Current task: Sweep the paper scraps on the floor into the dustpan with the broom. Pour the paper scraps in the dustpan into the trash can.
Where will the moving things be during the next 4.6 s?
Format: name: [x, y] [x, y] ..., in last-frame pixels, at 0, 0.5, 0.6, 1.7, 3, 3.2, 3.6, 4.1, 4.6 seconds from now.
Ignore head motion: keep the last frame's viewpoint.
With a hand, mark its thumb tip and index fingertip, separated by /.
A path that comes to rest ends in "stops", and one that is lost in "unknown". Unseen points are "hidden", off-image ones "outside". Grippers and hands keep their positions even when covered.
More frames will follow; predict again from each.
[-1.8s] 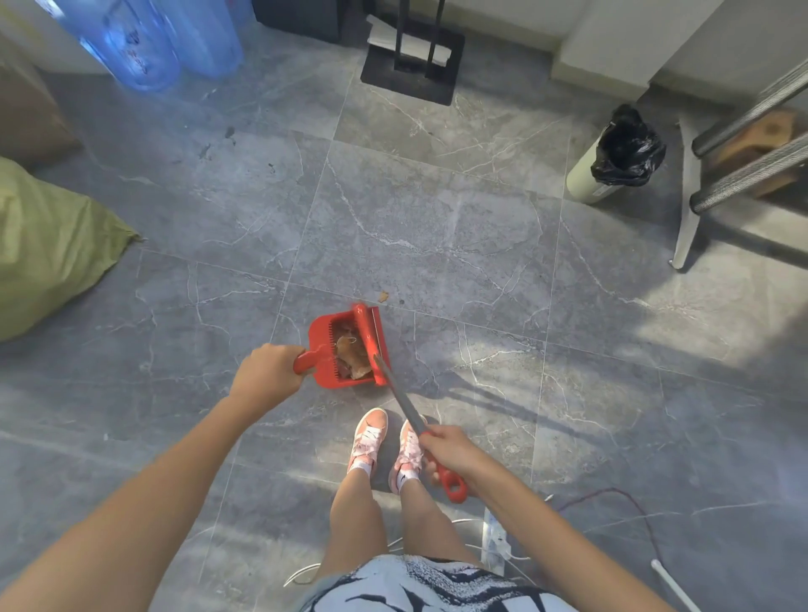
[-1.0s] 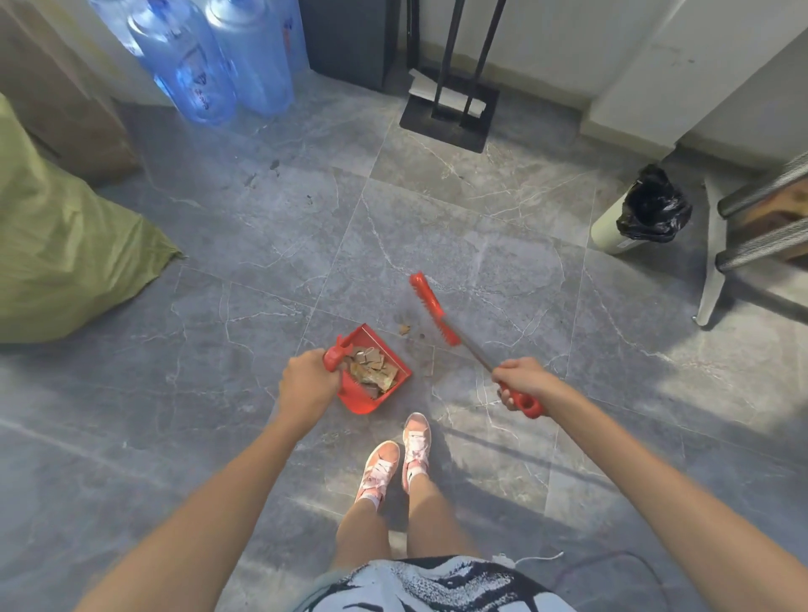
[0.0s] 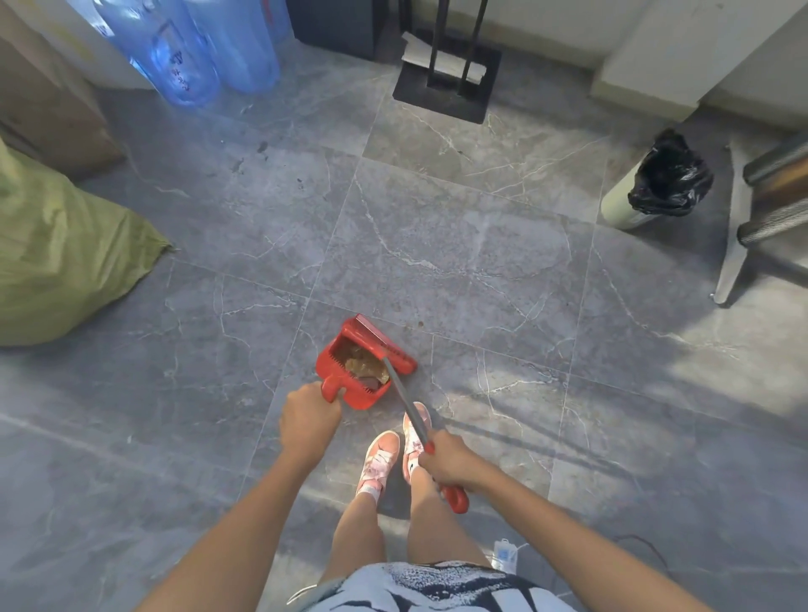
red broom with metal handle: [399, 387] [447, 403] [465, 399] [654, 249] outside outside outside outside outside
red long-handled dustpan: [353, 372] [360, 374] [367, 368] [588, 219] [762, 1] outside outside outside outside
pile of brown paper scraps: [364, 367] [370, 369] [376, 363] [605, 217] [774, 2] outside outside outside outside
left hand: [338, 384]/[331, 407] [308, 395]/[300, 414] [312, 390]/[301, 410] [531, 200]/[520, 219] outside outside outside outside outside
right hand: [422, 448]/[428, 451] [511, 480]/[490, 458] [528, 470]/[507, 456] [686, 312]/[670, 310] outside outside outside outside outside

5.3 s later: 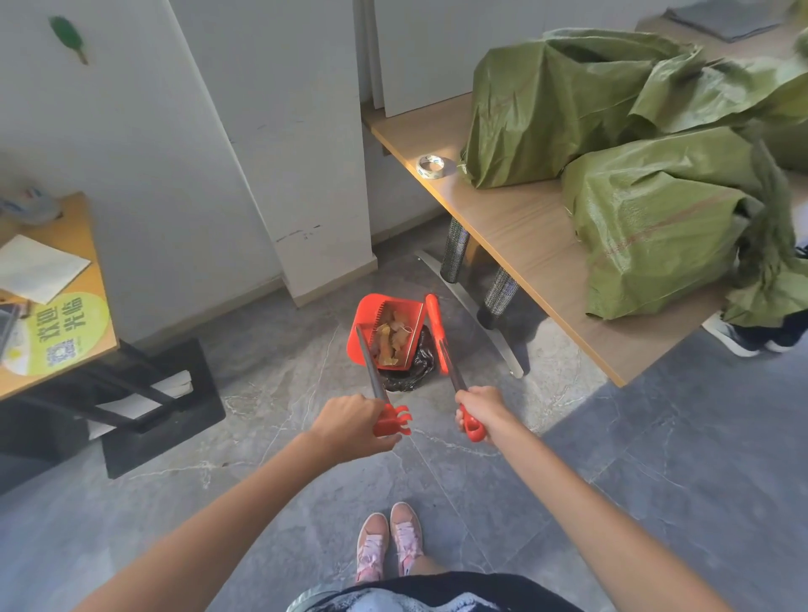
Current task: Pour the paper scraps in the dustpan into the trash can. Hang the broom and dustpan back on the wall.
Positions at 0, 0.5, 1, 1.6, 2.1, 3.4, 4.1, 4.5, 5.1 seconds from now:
red broom with metal handle: [451, 363] [455, 366] [448, 357] [443, 357] [445, 359] [410, 304] [303, 317] [247, 306] [240, 303]
red long-handled dustpan: [383, 333] [385, 335] [379, 328] [374, 324] [373, 319] [329, 266] [229, 321] [191, 306] [191, 301]
left hand: [397, 430]/[376, 416] [392, 414]/[366, 407] [388, 398]/[361, 394] [382, 396]/[352, 389] [380, 387]/[353, 381] [323, 338]/[295, 335] [216, 321]/[185, 340] [189, 312]/[163, 328] [194, 308]/[173, 319]
right hand: [462, 405]/[461, 404] [465, 406]/[464, 406] [461, 397]/[462, 393] [454, 395]/[457, 391] [456, 395]/[460, 392] [430, 343]/[434, 340] [334, 333]/[334, 326] [273, 322]/[269, 312] [264, 312]/[258, 305]

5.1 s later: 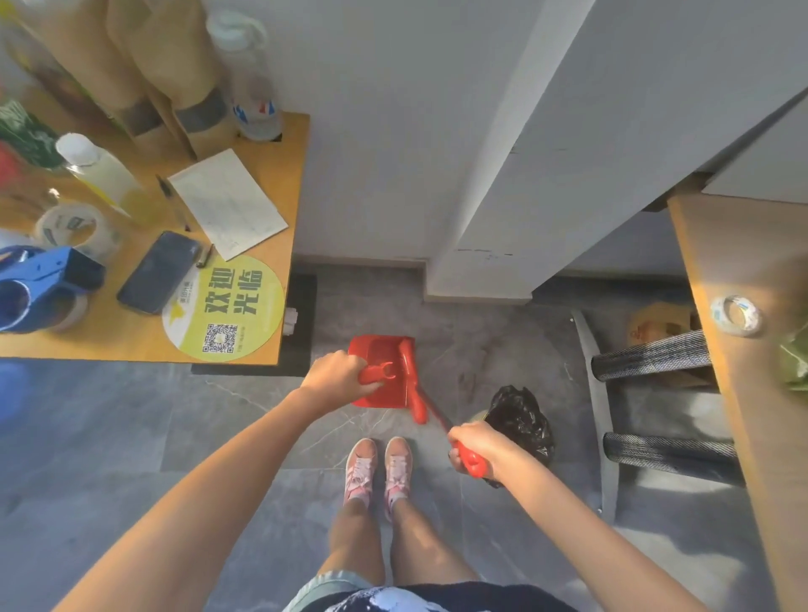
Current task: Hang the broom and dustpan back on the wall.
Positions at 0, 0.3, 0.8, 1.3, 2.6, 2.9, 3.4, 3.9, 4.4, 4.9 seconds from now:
red broom with metal handle: [433, 408] [427, 421] [415, 405] [396, 371] [366, 362] [369, 364] [368, 334] [378, 274] [396, 176] [417, 98]
red long-handled dustpan: [380, 371] [369, 377] [369, 363] [362, 356] [343, 350] [344, 350] [349, 384] [342, 372] [359, 299] [385, 210]
left hand: [379, 382]/[353, 386] [355, 389]/[336, 388] [369, 387]/[349, 383] [369, 383]/[355, 372] [378, 374]/[367, 367] [378, 376]/[370, 369] [380, 337]/[360, 344] [390, 237]/[363, 229] [408, 128]/[380, 126] [420, 98]/[400, 96]
right hand: [456, 440]/[457, 436] [453, 455]/[448, 450] [432, 431]/[425, 416] [405, 390]/[409, 389] [378, 368]/[389, 373] [379, 370]/[391, 375] [379, 323]/[390, 322] [412, 166]/[395, 148] [422, 20]/[414, 5] outside

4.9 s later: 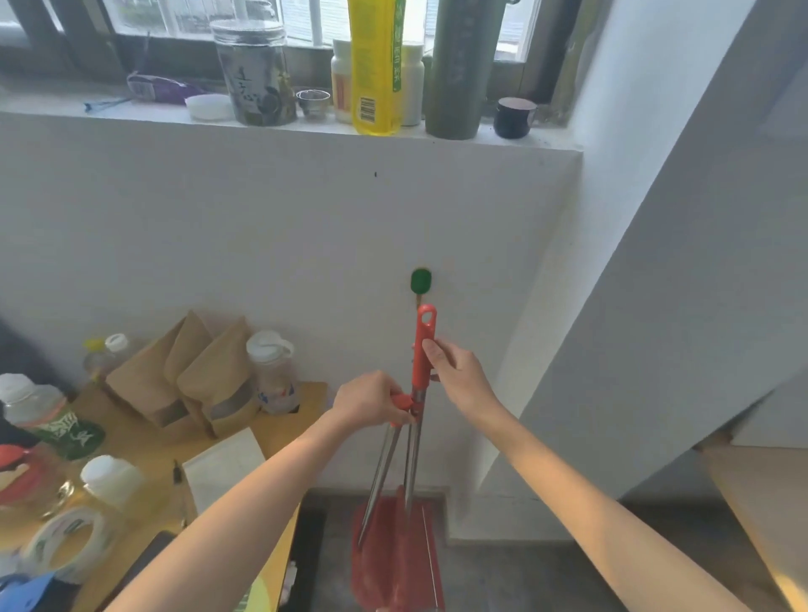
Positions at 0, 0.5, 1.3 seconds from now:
red broom with metal handle: [415, 442] [411, 391] [413, 387]
red long-handled dustpan: [388, 545] [393, 454] [399, 439]
left hand: [420, 420]/[402, 416] [415, 382]/[397, 386] [416, 378]/[402, 384]
right hand: [423, 339]/[414, 356] [420, 324]/[410, 332] [420, 329]/[411, 336]

